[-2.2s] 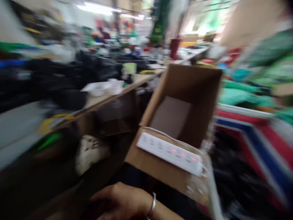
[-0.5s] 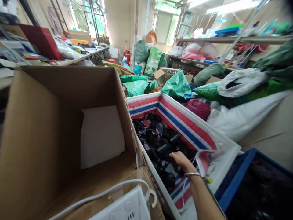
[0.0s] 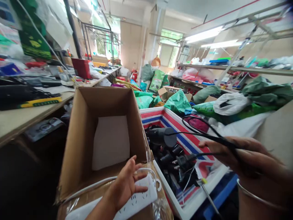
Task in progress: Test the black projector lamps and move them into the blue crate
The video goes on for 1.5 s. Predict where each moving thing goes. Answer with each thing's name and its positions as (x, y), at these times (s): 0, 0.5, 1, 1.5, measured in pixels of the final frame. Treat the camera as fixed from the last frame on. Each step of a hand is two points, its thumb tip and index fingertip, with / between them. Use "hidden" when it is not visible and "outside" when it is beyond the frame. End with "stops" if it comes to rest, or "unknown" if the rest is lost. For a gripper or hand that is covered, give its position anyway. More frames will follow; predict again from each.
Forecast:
black projector lamp with cord: (161, 137) (141, 194) (137, 204) (125, 201)
left hand: (133, 159)/(135, 156) (126, 213)/(139, 185) outside/(127, 194) outside/(110, 196)
right hand: (237, 147)/(220, 141) outside/(160, 158) (143, 217)/(154, 187) (188, 193)/(181, 175)

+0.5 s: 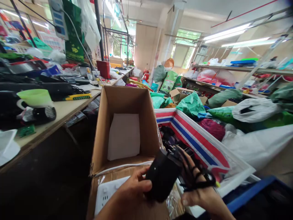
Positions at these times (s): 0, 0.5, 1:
black projector lamp with cord: (163, 175) (157, 184) (146, 181)
left hand: (153, 185)/(158, 170) (153, 197)/(148, 176) (137, 190)/(133, 175)
right hand: (186, 202)/(179, 150) (163, 195)/(172, 173) (203, 184)/(195, 170)

